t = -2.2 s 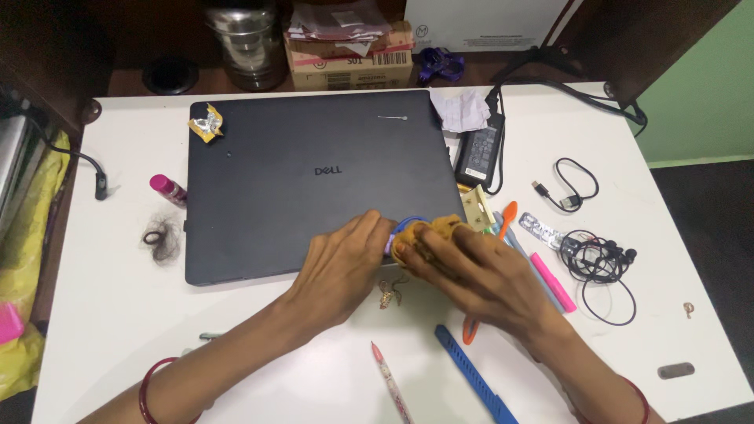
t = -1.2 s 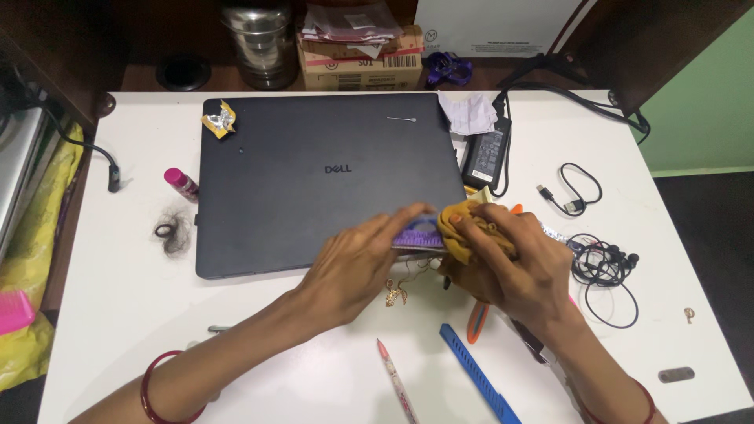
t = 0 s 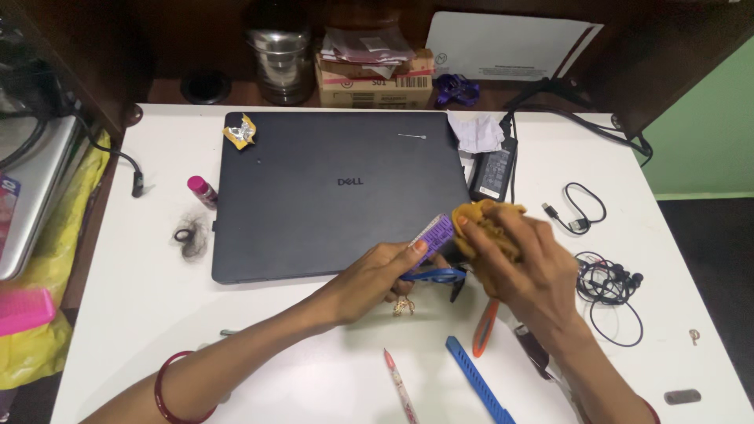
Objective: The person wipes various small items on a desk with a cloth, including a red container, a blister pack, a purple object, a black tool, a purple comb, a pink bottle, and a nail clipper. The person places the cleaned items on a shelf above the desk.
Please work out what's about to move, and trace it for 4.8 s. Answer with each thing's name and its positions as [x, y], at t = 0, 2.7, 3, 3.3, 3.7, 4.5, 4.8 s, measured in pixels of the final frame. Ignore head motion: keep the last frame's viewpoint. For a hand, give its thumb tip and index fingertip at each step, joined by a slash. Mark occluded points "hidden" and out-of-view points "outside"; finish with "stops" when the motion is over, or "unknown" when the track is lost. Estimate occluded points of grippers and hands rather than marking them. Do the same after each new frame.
mustard yellow cloth: [485, 231] [473, 250] [471, 249] [471, 248] [469, 247] [420, 232] [423, 232]
small purple comb: [434, 237] hidden outside outside outside [184, 47] [189, 77]
blue-handled scissors: [434, 276] hidden outside outside outside [183, 35] [185, 60]
right hand: [477, 253]/[468, 221] [475, 269]/[463, 227] [476, 269]/[463, 225] [473, 265]/[464, 226] [467, 265]/[462, 225] [444, 269]/[424, 226] [263, 120]/[255, 66]

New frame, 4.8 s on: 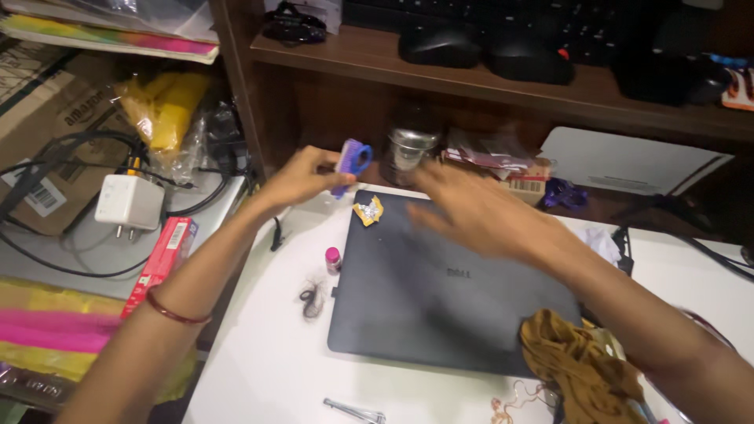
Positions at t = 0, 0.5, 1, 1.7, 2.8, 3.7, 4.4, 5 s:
small purple comb: [346, 164] [340, 162] [305, 154] [308, 159] [324, 135] hidden [307, 151] [307, 151]
blue-handled scissors: [360, 159] [355, 148] [318, 125] hidden [296, 156] hidden hidden hidden
yellow foil wrapper: [369, 211] [369, 211] [369, 211] [375, 220] [335, 238] stops
left hand: [350, 181]/[352, 173] [347, 173]/[352, 169] [309, 162]/[291, 138] [304, 158]/[308, 151] [269, 141]/[277, 129] [270, 144]/[277, 129] [269, 145]/[275, 129] [275, 147]/[282, 132]
right hand: [414, 216]/[413, 169] [356, 148]/[355, 127] [330, 117]/[333, 103] [324, 147]/[317, 141] [333, 120]/[329, 109] [304, 158]/[305, 148] [335, 133]/[328, 122] [369, 181]/[362, 173]

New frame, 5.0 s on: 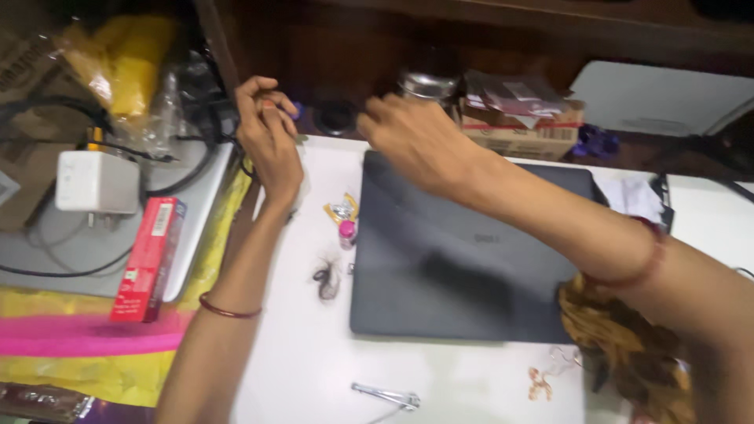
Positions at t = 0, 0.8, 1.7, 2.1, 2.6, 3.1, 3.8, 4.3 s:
mustard yellow cloth: [622, 344] [650, 358] [749, 397] outside outside outside outside outside
small pink bottle: [348, 233] [347, 227] [598, 287] [657, 379] [636, 382] [634, 410] [642, 382] [626, 380]
left hand: [268, 102]/[275, 83] [350, 234]/[354, 211] [592, 298]/[593, 272] [656, 393]/[689, 373] [648, 401]/[679, 379] outside/[667, 411] [644, 404]/[667, 340] [628, 415]/[654, 369]
right hand: [385, 138]/[377, 129] [680, 387]/[664, 350] [648, 339]/[639, 288] [642, 374]/[616, 317] [629, 405]/[598, 349] [621, 422]/[589, 387] [629, 414]/[638, 374] outside/[622, 397]

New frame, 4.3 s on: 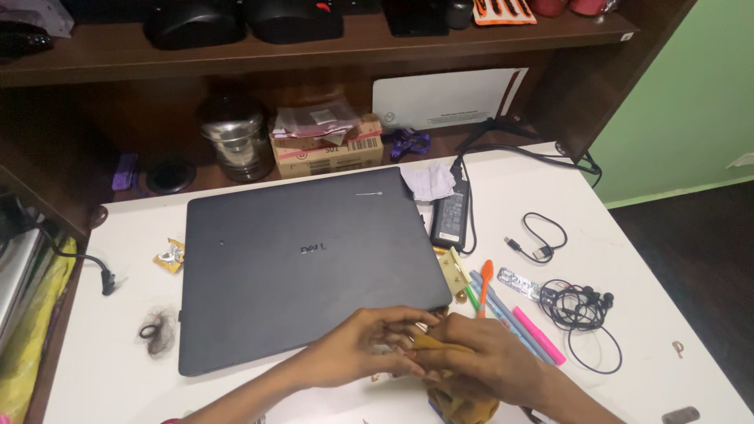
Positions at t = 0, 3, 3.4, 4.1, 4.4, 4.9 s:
mustard yellow cloth: [457, 379] [452, 370] [461, 377] [505, 378] [494, 378] [503, 379]
short black USB cable: [538, 238] [538, 238] [538, 238] [538, 238] [543, 234] [535, 205]
left hand: [414, 369]/[438, 322] [598, 76]/[634, 51] [430, 259]/[431, 241] [517, 245]/[515, 231] [529, 265]/[540, 244] [530, 234]/[535, 212]
right hand: [439, 376]/[417, 354] [422, 328]/[407, 301] [425, 329]/[421, 298] [449, 310]/[460, 293] [448, 308]/[457, 304] [450, 306]/[457, 289]

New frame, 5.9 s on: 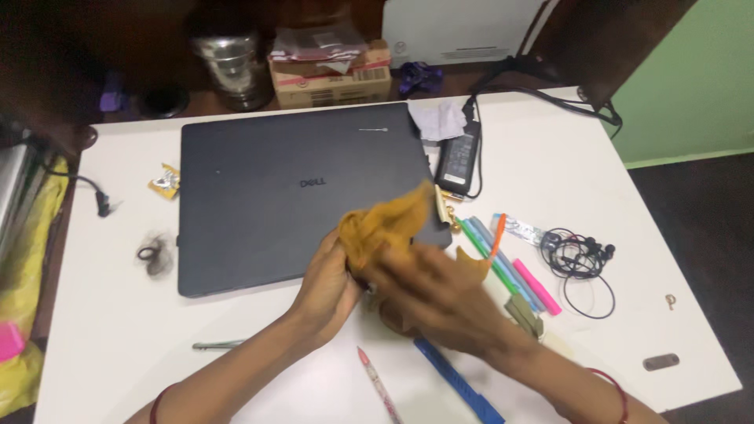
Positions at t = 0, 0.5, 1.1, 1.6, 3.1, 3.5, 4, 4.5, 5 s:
mustard yellow cloth: [386, 236] [407, 263] [411, 253] [431, 257] [410, 322] [410, 290] [432, 275] stops
short black USB cable: [421, 175] [407, 230] [371, 269] [397, 261] [383, 258] [357, 232] [361, 243] [362, 220] [492, 53]
left hand: [348, 227]/[367, 213] [371, 235]/[399, 211] [366, 232]/[403, 232] [393, 251]/[393, 267] [383, 255]/[367, 243] [338, 209]/[346, 225] [333, 212]/[376, 198] [361, 218]/[372, 205] [369, 218]/[371, 200]
right hand: [391, 296]/[366, 263] [389, 308]/[368, 275] [425, 282]/[410, 241] [461, 261]/[434, 218] [418, 302]/[400, 258] [419, 289]/[418, 239] [353, 289]/[369, 209] [379, 218]/[369, 192] [512, 39]/[505, 47]

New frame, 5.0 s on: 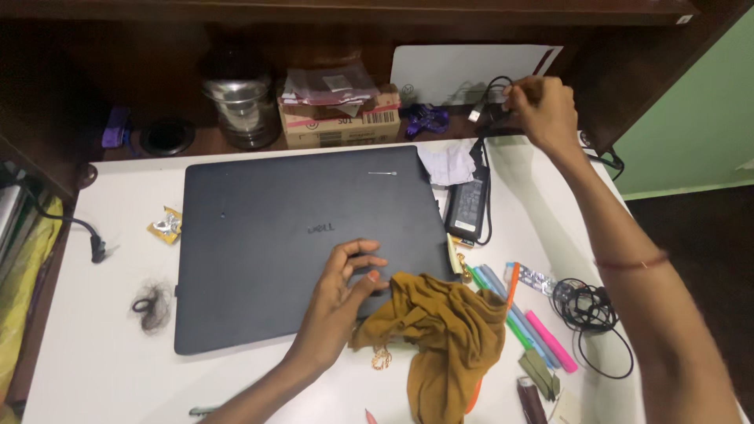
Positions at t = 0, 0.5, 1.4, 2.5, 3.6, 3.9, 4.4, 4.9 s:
short black USB cable: [495, 99] [482, 99] [459, 116] stops
metal nail clipper: [203, 411] [203, 411] [203, 411] [203, 411] [203, 411] outside [392, 331] [411, 317]
small olive green packet: [540, 373] [540, 373] [537, 368] [524, 301] stops
left hand: [376, 269]/[377, 247] [381, 276]/[383, 260] [374, 277]/[377, 256] [338, 242]/[358, 231] [263, 207]/[291, 195] [273, 208]/[297, 206] [388, 304]/[400, 288] [403, 350]/[390, 326]
right hand: [516, 89]/[509, 94] [486, 93]/[496, 93] [562, 387]/[561, 341] outside/[510, 399] outside outside [443, 365]/[405, 330] [443, 339]/[420, 313]

